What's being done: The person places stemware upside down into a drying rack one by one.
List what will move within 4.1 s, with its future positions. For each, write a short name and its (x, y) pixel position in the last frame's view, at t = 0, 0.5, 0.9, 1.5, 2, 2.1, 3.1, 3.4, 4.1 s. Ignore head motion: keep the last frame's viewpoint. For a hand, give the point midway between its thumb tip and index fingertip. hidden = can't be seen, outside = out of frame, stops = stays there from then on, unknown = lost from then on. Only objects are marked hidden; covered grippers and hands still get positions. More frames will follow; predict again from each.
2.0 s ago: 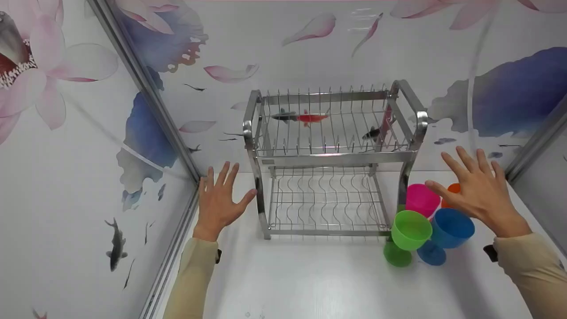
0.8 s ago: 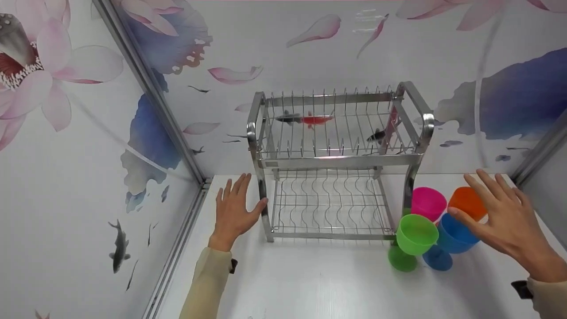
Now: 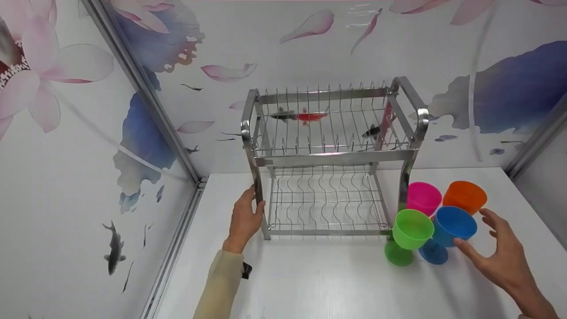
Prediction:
blue plastic goblet: (449, 233) (449, 233) (450, 232) (451, 230) (463, 222) (467, 220) (445, 199) (425, 201) (385, 208)
left hand: (267, 193) (269, 195) (269, 196) (270, 198) (269, 198) (269, 198) (264, 201) (271, 203) (310, 211)
right hand: (469, 224) (458, 234) (451, 234) (451, 230) (463, 221) (466, 219) (448, 204) (433, 206) (393, 213)

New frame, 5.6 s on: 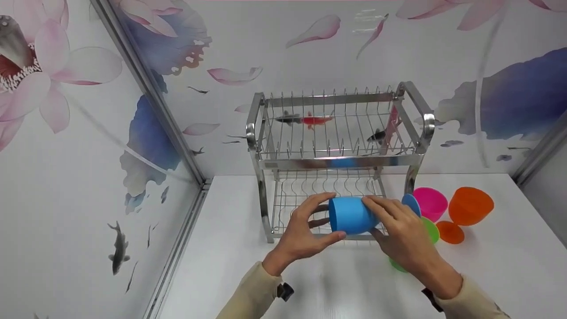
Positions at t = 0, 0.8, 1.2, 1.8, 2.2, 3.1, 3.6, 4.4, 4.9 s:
blue plastic goblet: (363, 215) (361, 211) (361, 213) (364, 208) (375, 190) (394, 130) (393, 93) (389, 97) (387, 102)
left hand: (345, 215) (337, 213) (338, 215) (330, 210) (297, 201) (269, 195) stops
right hand: (369, 218) (369, 226) (373, 212) (377, 203) (388, 184) (397, 121) (396, 80) (392, 85) (390, 90)

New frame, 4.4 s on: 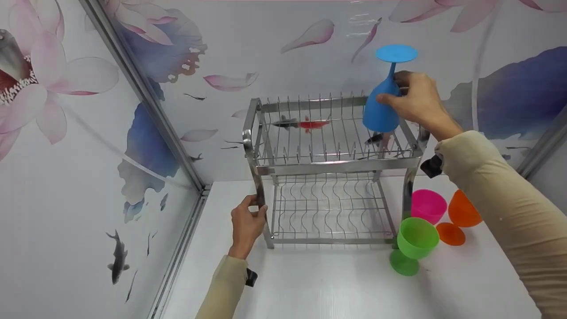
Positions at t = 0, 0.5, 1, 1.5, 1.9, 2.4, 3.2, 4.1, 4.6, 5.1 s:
right hand: (387, 87) (386, 93) (386, 94) (389, 89) (405, 96) (435, 144) (447, 213) (432, 249) (419, 246) (414, 243)

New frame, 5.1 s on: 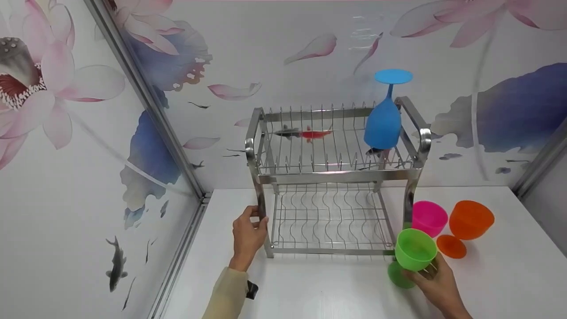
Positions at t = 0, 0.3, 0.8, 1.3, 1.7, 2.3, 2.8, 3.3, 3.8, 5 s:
green plastic goblet: (413, 256) (414, 256) (419, 254) (417, 249) (405, 244) (382, 244) (371, 245) (370, 247) (364, 240) (370, 243)
left hand: (270, 213) (270, 213) (266, 213) (284, 220) (311, 229) (342, 237) (351, 241) (352, 242) (342, 238) (343, 238)
right hand: (415, 255) (417, 256) (420, 255) (420, 252) (411, 248) (385, 246) (376, 247) (373, 249) (372, 264) (379, 237)

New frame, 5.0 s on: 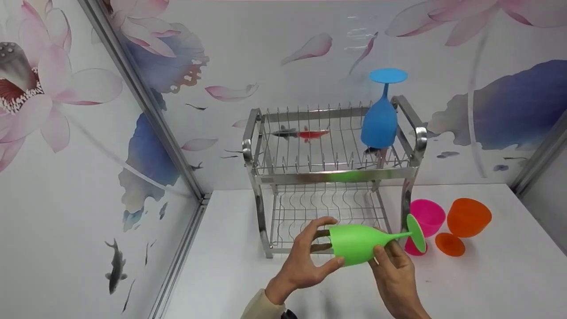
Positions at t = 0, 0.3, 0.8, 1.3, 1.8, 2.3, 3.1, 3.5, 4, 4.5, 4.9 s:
green plastic goblet: (366, 242) (368, 240) (366, 218) (367, 200) (368, 154) (356, 113) (342, 104) (344, 113) (343, 118) stops
left hand: (341, 237) (312, 225) (264, 211) (268, 214) stops
right hand: (377, 236) (379, 233) (370, 212) (366, 195) (366, 151) (354, 110) (341, 100) (344, 109) (343, 114) (343, 115) (348, 110)

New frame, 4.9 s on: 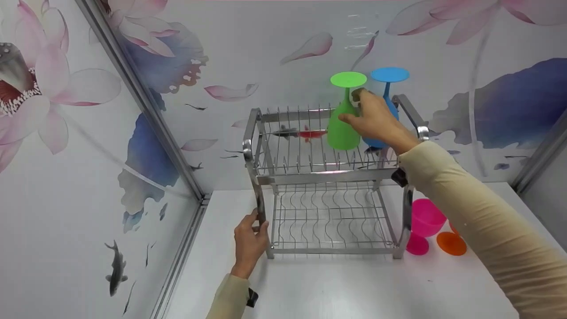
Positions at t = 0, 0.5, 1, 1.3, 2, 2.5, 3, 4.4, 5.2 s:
orange plastic goblet: (453, 238) (453, 238) (453, 238) (453, 238) (453, 238) (453, 238) (453, 238) (467, 222) (482, 219)
right hand: (348, 109) (369, 114) (423, 128) (453, 144) (481, 198) (481, 219) (484, 225) (469, 223) (481, 215)

